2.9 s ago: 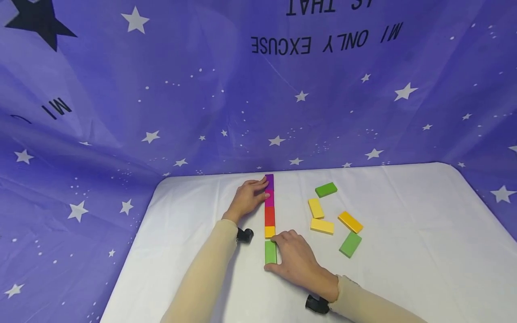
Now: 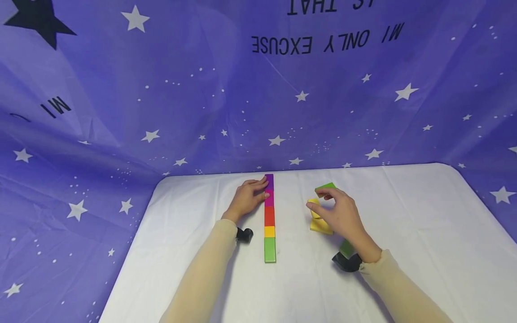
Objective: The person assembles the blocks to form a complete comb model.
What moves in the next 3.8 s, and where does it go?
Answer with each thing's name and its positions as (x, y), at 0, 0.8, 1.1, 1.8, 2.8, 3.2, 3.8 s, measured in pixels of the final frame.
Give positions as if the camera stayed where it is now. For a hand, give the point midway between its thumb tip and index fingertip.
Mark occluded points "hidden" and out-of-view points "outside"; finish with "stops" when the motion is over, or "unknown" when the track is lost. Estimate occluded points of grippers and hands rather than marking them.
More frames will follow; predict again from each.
right hand: (311, 199) (326, 184) (327, 181) (324, 187) stops

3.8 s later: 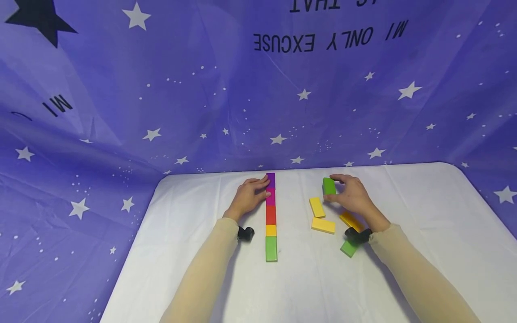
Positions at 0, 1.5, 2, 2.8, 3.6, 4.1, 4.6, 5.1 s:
green block: (330, 186) (305, 214) (295, 229) (280, 257) (275, 270) (274, 274) stops
right hand: (328, 187) (302, 217) (291, 231) (276, 260) (270, 274) (268, 277) stops

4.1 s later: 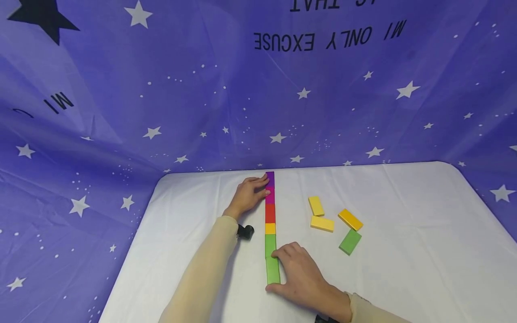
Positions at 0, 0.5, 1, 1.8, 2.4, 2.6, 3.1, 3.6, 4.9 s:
right hand: (268, 275) (268, 279) (269, 278) (268, 275) (276, 257) (287, 237) (309, 206) (314, 200) (316, 197)

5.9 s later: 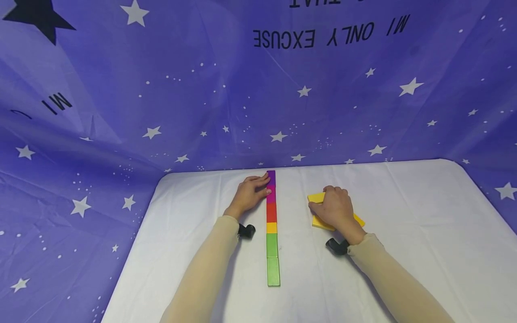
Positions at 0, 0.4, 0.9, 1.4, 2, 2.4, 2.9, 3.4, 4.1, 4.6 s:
yellow block: (317, 197) (314, 193) (308, 186) (299, 179) (292, 175) (287, 174) stops
right hand: (318, 198) (314, 193) (307, 186) (298, 179) (290, 175) (286, 174) (288, 174) (289, 174) (288, 173) (297, 172)

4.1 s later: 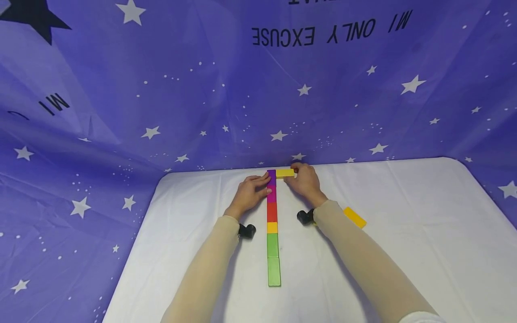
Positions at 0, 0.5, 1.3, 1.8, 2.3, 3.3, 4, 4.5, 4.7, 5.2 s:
yellow block: (323, 222) (323, 222) (323, 222) (323, 222) (324, 221) (320, 220) (317, 215) (312, 206) (310, 202) (303, 194)
right hand: (288, 172) (298, 171) (315, 199) (325, 218) (328, 223) (321, 221) (319, 217) (313, 206) (310, 202) (303, 195)

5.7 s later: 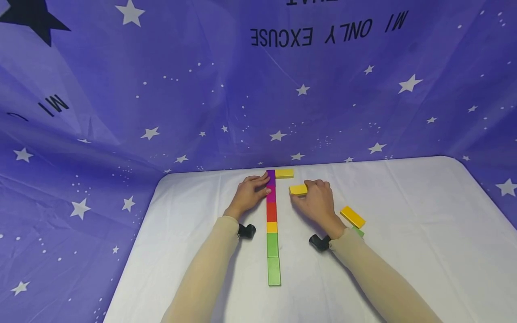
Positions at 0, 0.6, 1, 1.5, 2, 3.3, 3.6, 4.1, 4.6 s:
yellow block: (298, 189) (291, 186) (288, 184) stops
right hand: (297, 189) (290, 187) (288, 185) (286, 183) (288, 183) (300, 181) (315, 184) (341, 196) (357, 208)

